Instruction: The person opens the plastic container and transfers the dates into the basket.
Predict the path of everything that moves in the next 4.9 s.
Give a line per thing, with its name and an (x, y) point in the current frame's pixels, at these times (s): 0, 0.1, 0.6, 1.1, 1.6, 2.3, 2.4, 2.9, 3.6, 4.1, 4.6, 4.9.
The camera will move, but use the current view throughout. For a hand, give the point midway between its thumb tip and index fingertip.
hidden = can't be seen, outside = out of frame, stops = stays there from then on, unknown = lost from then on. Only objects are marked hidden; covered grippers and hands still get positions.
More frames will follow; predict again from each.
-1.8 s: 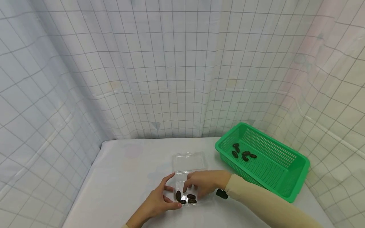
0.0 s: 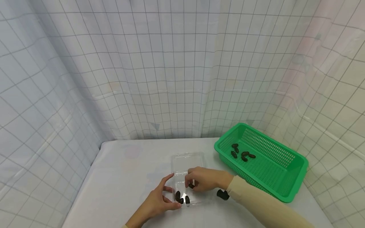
dark brown date: (191, 186) (193, 185) (198, 178) (211, 165) (220, 159) (231, 153) (232, 153) (238, 153) (239, 162) stops
right hand: (185, 188) (186, 187) (192, 179) (203, 168) (213, 161) (223, 156) (224, 155) (230, 154) (233, 154) (228, 152) (216, 156) (209, 161)

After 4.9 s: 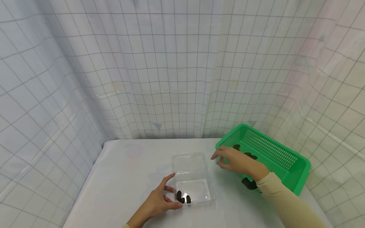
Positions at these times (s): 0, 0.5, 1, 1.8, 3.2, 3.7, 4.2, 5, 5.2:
dark brown date: (179, 195) (179, 195) (179, 195) (180, 195) (184, 192) (186, 187) (191, 181) (202, 173) (204, 170)
right hand: (210, 161) (196, 173) (185, 186) (176, 194) (181, 192) (183, 187) (187, 181) (199, 175) (200, 172)

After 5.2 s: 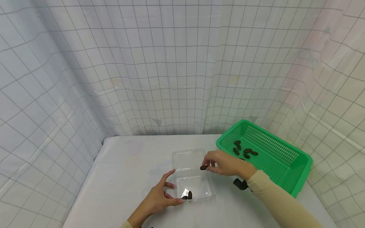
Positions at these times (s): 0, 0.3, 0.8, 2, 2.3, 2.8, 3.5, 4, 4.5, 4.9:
dark brown date: (204, 167) (207, 164) (215, 158) (235, 146) (238, 148) (242, 151) (243, 159) stops
right hand: (200, 169) (203, 164) (210, 159) (229, 147) (233, 148) (237, 150) (233, 148) (221, 150) (208, 159) (198, 169)

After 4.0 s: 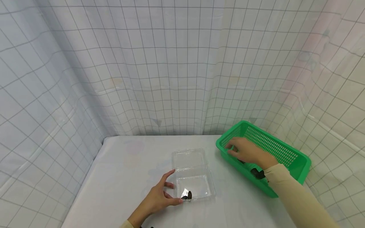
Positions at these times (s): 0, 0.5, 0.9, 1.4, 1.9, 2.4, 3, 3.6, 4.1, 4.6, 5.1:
dark brown date: (189, 195) (189, 195) (189, 195) (189, 195) (189, 195) (190, 195) (189, 191) (192, 187) (196, 185) (203, 177) (215, 169)
right hand: (221, 151) (208, 159) (198, 169) (187, 184) (184, 195) (185, 196) (185, 192) (187, 189) (190, 187) (198, 178) (209, 171)

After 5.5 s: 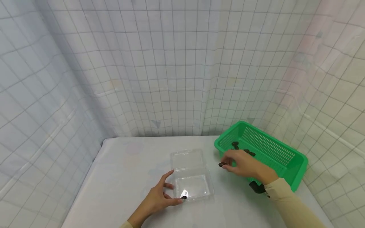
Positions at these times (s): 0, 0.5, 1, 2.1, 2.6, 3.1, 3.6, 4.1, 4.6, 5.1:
dark brown date: (222, 164) (237, 157) (250, 153) (265, 170) stops
right hand: (217, 166) (231, 161) (241, 157) (246, 156) (242, 154) (231, 156) (215, 161) (199, 169) (184, 182) (177, 194)

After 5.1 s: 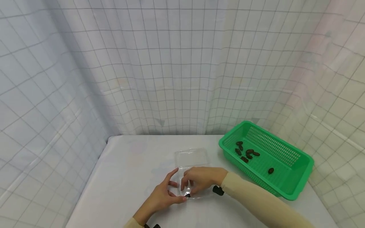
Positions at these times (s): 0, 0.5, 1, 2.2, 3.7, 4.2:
dark brown date: (187, 196) (187, 196) (186, 194) (191, 187) (208, 168) (216, 160)
right hand: (181, 193) (181, 196) (182, 194) (187, 187) (203, 169) (211, 162)

